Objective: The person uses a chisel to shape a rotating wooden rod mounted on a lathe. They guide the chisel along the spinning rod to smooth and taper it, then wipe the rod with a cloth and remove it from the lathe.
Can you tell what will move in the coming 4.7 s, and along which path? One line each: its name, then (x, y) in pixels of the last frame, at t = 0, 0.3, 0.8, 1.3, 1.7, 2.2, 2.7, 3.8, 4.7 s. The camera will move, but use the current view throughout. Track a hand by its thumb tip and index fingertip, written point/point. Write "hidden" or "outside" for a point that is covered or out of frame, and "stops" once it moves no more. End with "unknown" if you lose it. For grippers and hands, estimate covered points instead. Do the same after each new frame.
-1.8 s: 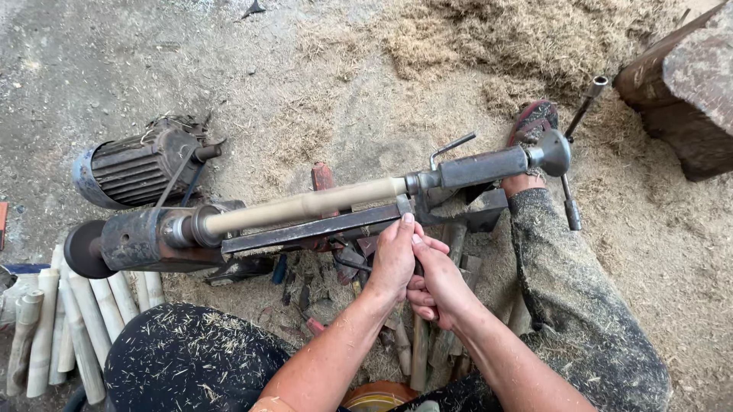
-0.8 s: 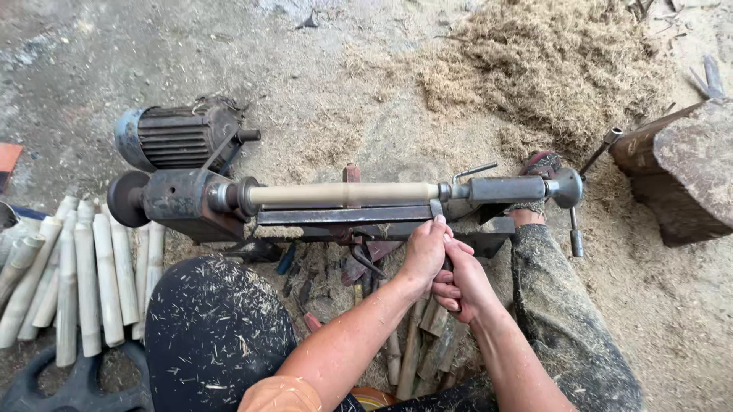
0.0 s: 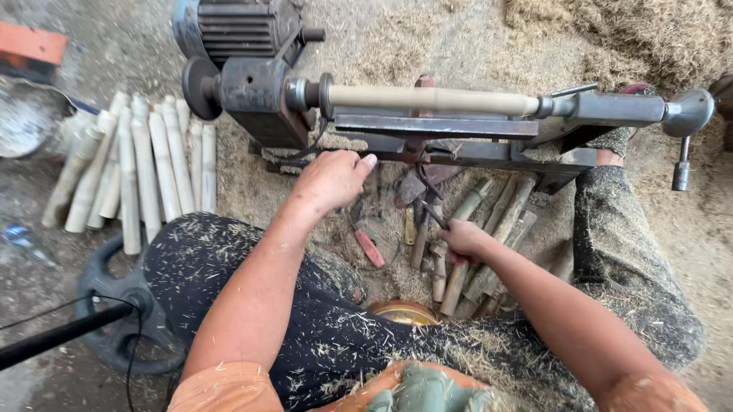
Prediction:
narrow dark metal chisel: (448, 230) (436, 226) stops
wide flat chisel with wooden handle: (420, 238) (420, 238) (453, 246) (462, 205) (458, 195) (441, 191) (416, 191) (372, 185) (360, 186)
left hand: (373, 159)/(354, 184) (354, 160)/(338, 182) (408, 186)/(383, 209) (459, 146)/(478, 167) (454, 136)/(471, 157) (442, 138)/(455, 159) (418, 139)/(432, 160) (376, 134)/(391, 154) (365, 130)/(379, 150)
right hand: (440, 232)/(445, 238) (415, 219)/(425, 217) (445, 219)/(444, 238) (467, 157)/(454, 175) (463, 151)/(444, 161) (450, 154)/(427, 167) (425, 153)/(406, 160) (382, 149)/(366, 154) (366, 145)/(350, 151)

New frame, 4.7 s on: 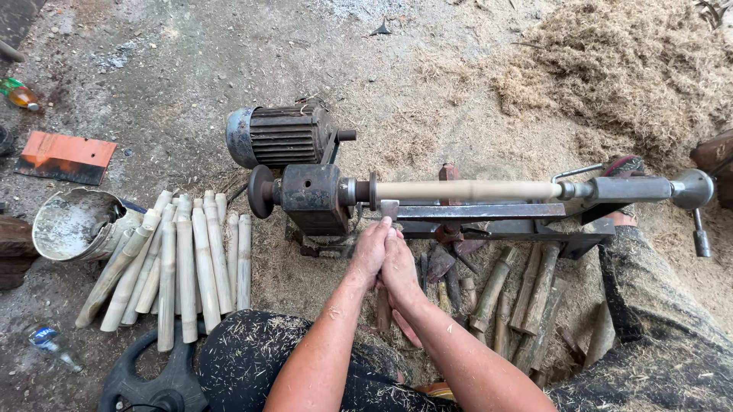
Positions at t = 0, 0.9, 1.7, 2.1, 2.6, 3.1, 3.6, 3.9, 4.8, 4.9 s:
wide flat chisel with wooden handle: (386, 269) (415, 268) (447, 268) (462, 270) (485, 272) (507, 270) (520, 270) (532, 269) (527, 272) (523, 274)
left hand: (386, 217)/(398, 233) (411, 220)/(423, 237) (442, 220)/(454, 239) (457, 220)/(470, 237) (478, 220)/(490, 239) (496, 218)/(509, 236) (510, 218)/(522, 236) (519, 218)/(532, 234) (516, 220)/(528, 238) (513, 221)/(525, 240)
right hand: (390, 232)/(374, 237) (420, 233)/(403, 238) (455, 232)/(434, 238) (468, 234)/(446, 247) (493, 235)/(472, 242) (512, 231)/(492, 232) (525, 231)/(513, 249) (535, 230)/(526, 250) (530, 233)/(518, 251) (527, 233)/(513, 247)

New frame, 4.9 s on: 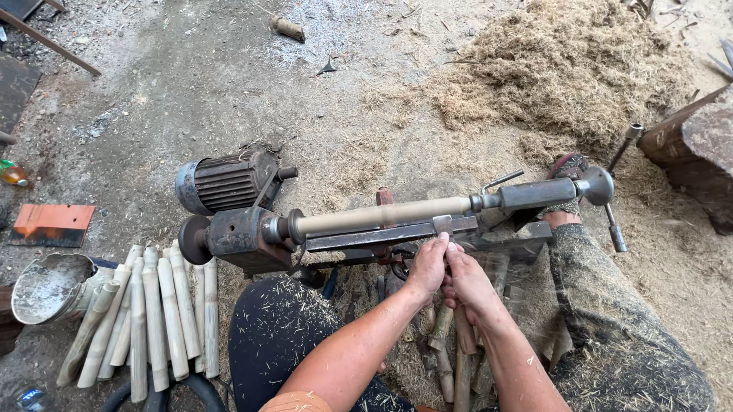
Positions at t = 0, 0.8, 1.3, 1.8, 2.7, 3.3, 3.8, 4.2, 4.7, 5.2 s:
wide flat chisel with wooden handle: (455, 286) (432, 288) (417, 291) (401, 292) (359, 298) (339, 302) (329, 300) (319, 302) (329, 301) (346, 299)
left hand: (442, 234)/(458, 251) (418, 235)/(436, 252) (401, 238)/(422, 254) (386, 242)/(405, 257) (349, 248)/(368, 263) (330, 249)/(348, 263) (320, 251)/(337, 264) (312, 252)/(330, 266) (325, 250)/(341, 264) (341, 250)/(357, 264)
right hand: (450, 246)/(440, 261) (425, 251)/(412, 262) (411, 253)/(399, 270) (396, 255)/(388, 273) (356, 262)/(343, 276) (334, 261)/(323, 274) (324, 262)/(311, 270) (315, 265)/(301, 280) (324, 265)/(312, 274) (343, 263)/(330, 275)

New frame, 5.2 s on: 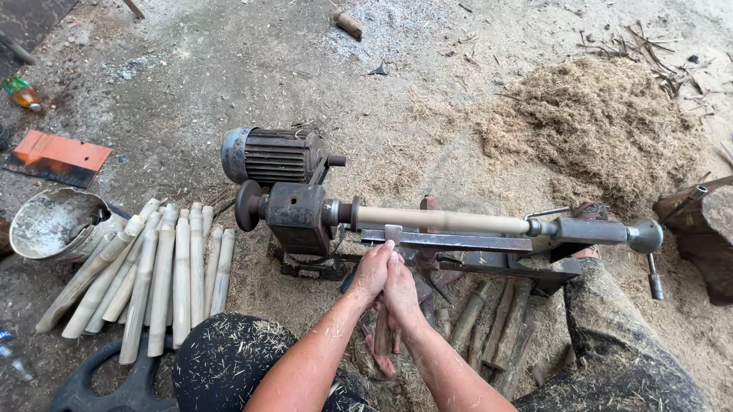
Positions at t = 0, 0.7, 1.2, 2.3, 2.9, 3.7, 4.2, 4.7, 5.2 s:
wide flat chisel with wooden handle: (386, 291) (427, 293) (460, 298) (538, 301) (534, 298) (497, 298) (482, 300) (471, 300) (459, 298)
left hand: (388, 243)/(399, 260) (416, 244)/(425, 263) (439, 247)/(449, 267) (492, 250)/(501, 269) (495, 246)/(505, 263) (475, 246)/(485, 266) (462, 245)/(473, 262) (452, 245)/(464, 262) (445, 243)/(456, 261)
right hand: (395, 255)/(376, 264) (423, 258)/(405, 264) (446, 263)/(427, 269) (505, 262)/(491, 269) (506, 260)/(494, 272) (484, 259)/(473, 275) (470, 260)/(457, 272) (462, 257)/(451, 272) (453, 256)/(437, 265)

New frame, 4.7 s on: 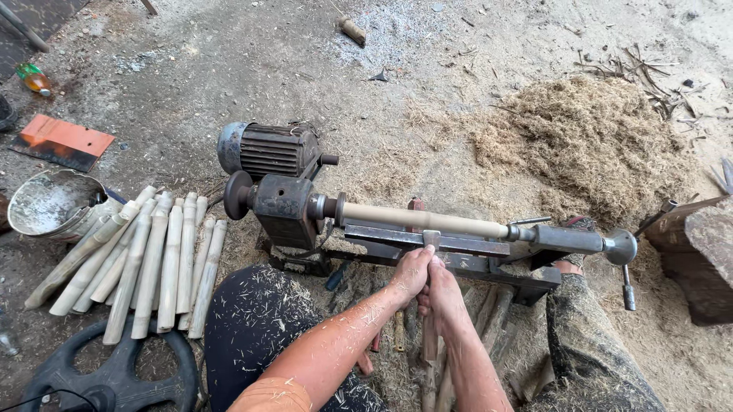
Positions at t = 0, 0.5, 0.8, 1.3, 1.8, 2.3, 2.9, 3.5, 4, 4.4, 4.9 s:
wide flat chisel with wooden handle: (431, 296) (420, 294) (408, 293) (466, 331) (455, 318) stops
metal lathe tool rest: (427, 240) (427, 240) (427, 240) (427, 240) (427, 240) (423, 272) (453, 277) (437, 275) stops
bent metal locking lever: hidden hidden hidden (421, 295) (420, 289) (437, 315) (438, 329) stops
reddish sanding cloth: hidden hidden hidden (412, 291) (412, 291) (425, 289) (437, 287) (565, 374) (480, 257) (452, 278) (436, 258)
left hand: (428, 246)/(440, 264) (421, 244)/(432, 263) (414, 241)/(424, 260) (399, 307)/(385, 318) (404, 298)/(387, 303) (416, 298)/(397, 312) (409, 265)/(392, 283) (433, 226)/(412, 237) (477, 203)/(455, 221) (442, 198)/(422, 205) (449, 211)/(442, 223)
right hand: (436, 259)/(425, 272) (427, 257)/(412, 265) (419, 256)/(402, 265) (451, 329)/(455, 338) (419, 288)/(423, 285) (428, 330)/(440, 328) (440, 273)/(431, 275) (569, 349)/(553, 350) (479, 260)/(485, 251) (454, 268)/(447, 272) (443, 237)/(436, 236)

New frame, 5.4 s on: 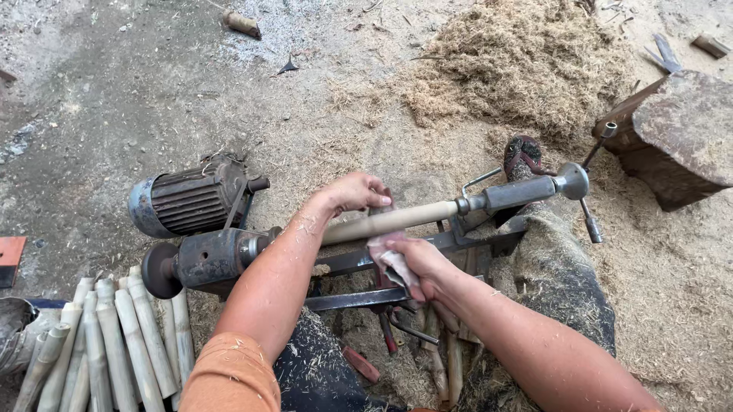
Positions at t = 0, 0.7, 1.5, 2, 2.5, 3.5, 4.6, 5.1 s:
reddish sanding cloth: (392, 246) (423, 243) (320, 261) (332, 259) (403, 251) (401, 248) (327, 255) (402, 245)
left hand: (388, 204)/(385, 200) (418, 201)/(415, 195) (322, 219)/(320, 214) (330, 219)/(329, 212) (400, 209)/(398, 201) (412, 207)/(398, 205) (328, 215)/(326, 212) (405, 200)/(401, 199)
right hand: (390, 242)/(382, 251) (421, 238)/(412, 248) (314, 263)/(316, 277) (334, 260)/(328, 271) (404, 249)/(398, 262) (402, 250)/(396, 261) (327, 258)/(319, 271) (406, 244)/(394, 249)

